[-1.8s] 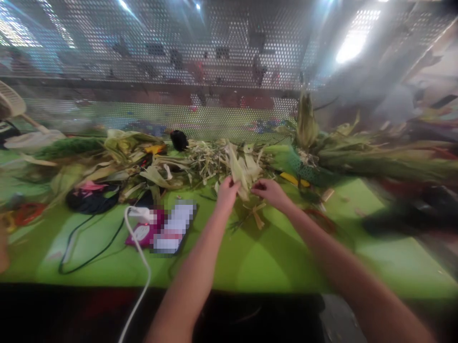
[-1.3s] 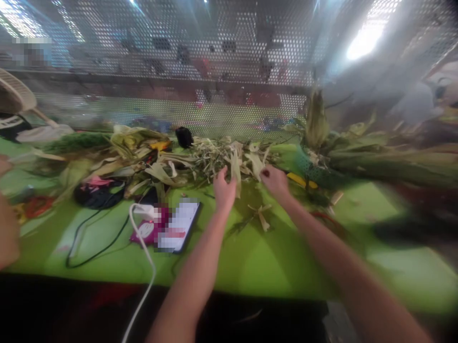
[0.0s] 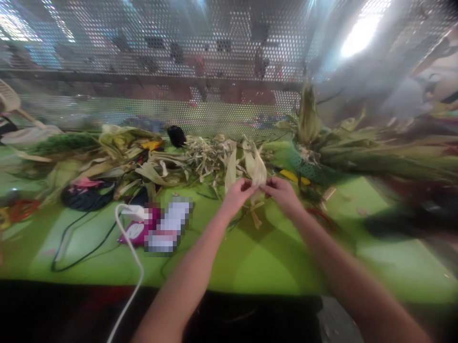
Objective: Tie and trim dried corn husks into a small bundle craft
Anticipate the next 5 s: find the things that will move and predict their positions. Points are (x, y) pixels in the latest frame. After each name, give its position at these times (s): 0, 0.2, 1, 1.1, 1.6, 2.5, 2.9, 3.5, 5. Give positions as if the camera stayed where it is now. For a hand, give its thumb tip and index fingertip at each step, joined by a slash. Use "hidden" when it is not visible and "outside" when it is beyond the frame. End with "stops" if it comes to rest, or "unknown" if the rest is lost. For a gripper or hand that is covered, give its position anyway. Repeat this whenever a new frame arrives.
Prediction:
pale corn husk strip: (256, 169) (255, 169) (258, 172) (259, 172) (259, 171) (276, 168) (265, 168) (250, 167) (239, 176)
left hand: (248, 186)/(245, 187) (248, 187)/(245, 188) (248, 187)/(246, 189) (248, 187)/(245, 190) (248, 186)/(246, 189) (210, 165)/(207, 168) (246, 184)/(244, 183) (247, 185)/(244, 187) (243, 182)/(242, 184)
right hand: (248, 186)/(254, 188) (247, 187)/(249, 187) (249, 188)/(251, 189) (250, 189)/(252, 190) (249, 187)/(251, 187) (261, 178)/(265, 182) (252, 183)/(258, 182) (243, 190)/(250, 194) (247, 192)/(248, 190)

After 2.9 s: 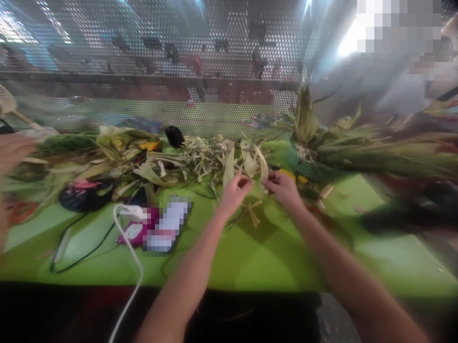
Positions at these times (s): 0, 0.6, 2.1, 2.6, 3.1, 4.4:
pale corn husk strip: (263, 167) (248, 166) (237, 175) (231, 180) (227, 180) (230, 186)
yellow-handled scissors: hidden hidden hidden (301, 215) (315, 216) (277, 213)
left hand: (244, 183)/(242, 183) (245, 184)/(242, 186) (241, 181)/(240, 183) (234, 177)/(229, 178) (230, 175)/(226, 176) (238, 179)/(235, 179)
right hand: (250, 181)/(256, 181) (241, 189)/(248, 193) (245, 191)/(246, 189) (293, 212)/(290, 208) (305, 218)/(301, 206) (256, 204)/(258, 205)

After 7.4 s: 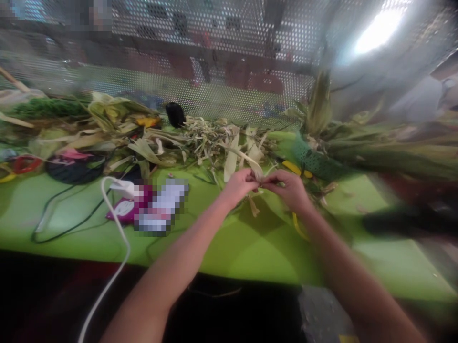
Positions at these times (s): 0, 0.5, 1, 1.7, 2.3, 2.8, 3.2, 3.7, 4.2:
pale corn husk strip: (252, 165) (251, 166) (255, 169) (253, 162) (254, 167) (256, 164) (258, 163) (256, 165) (262, 164)

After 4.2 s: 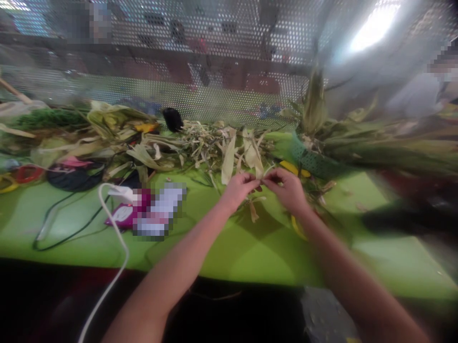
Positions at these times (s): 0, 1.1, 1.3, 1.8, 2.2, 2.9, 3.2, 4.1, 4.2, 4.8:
pale corn husk strip: (258, 165) (262, 166) (264, 170) (268, 171) (257, 165) (249, 169) (250, 171) (260, 167) (266, 169) (264, 172)
left hand: (252, 181)/(251, 185) (254, 181)/(251, 183) (253, 182)/(252, 184) (257, 190)/(253, 193) (251, 180)/(248, 184) (252, 180)/(247, 182) (252, 180)/(247, 182) (254, 180)/(251, 183) (257, 179)/(252, 180) (252, 178)/(248, 178)

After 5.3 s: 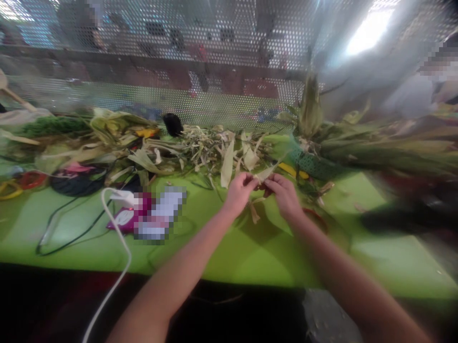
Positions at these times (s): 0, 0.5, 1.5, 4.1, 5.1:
pale corn husk strip: (266, 173) (266, 175) (251, 167) (253, 172) (261, 176)
yellow-handled scissors: hidden hidden (298, 209) (317, 212) (280, 214)
left hand: (250, 179)/(247, 181) (249, 179)/(245, 182) (243, 173)/(238, 176) (245, 176)/(240, 176) (251, 179)/(246, 180)
right hand: (254, 181)/(254, 185) (254, 178)/(253, 183) (296, 216)/(293, 206) (298, 214)/(294, 201) (258, 211)/(260, 202)

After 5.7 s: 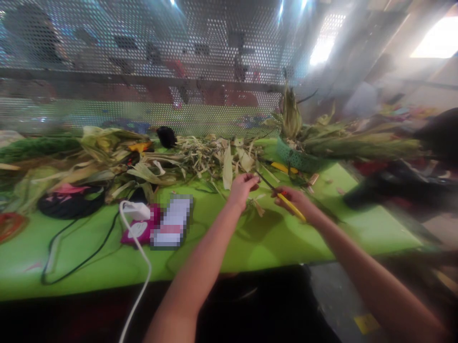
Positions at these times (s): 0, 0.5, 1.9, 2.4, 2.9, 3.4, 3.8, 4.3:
pale corn husk strip: (255, 176) (255, 174) (263, 170) (256, 177) (259, 172) stops
small tied husk bundle: (255, 205) (255, 205) (253, 194) (258, 185) (262, 190) stops
left hand: (252, 177)/(247, 178) (250, 175)/(246, 176) (248, 193)/(246, 188) (252, 184)/(249, 178) (253, 181)/(250, 178) (249, 179)/(247, 179) stops
right hand: (262, 201)/(263, 198) (285, 194)/(282, 186) (258, 170)/(260, 173) (250, 178)/(253, 180) (254, 179)/(255, 181) (251, 178)/(254, 178) stops

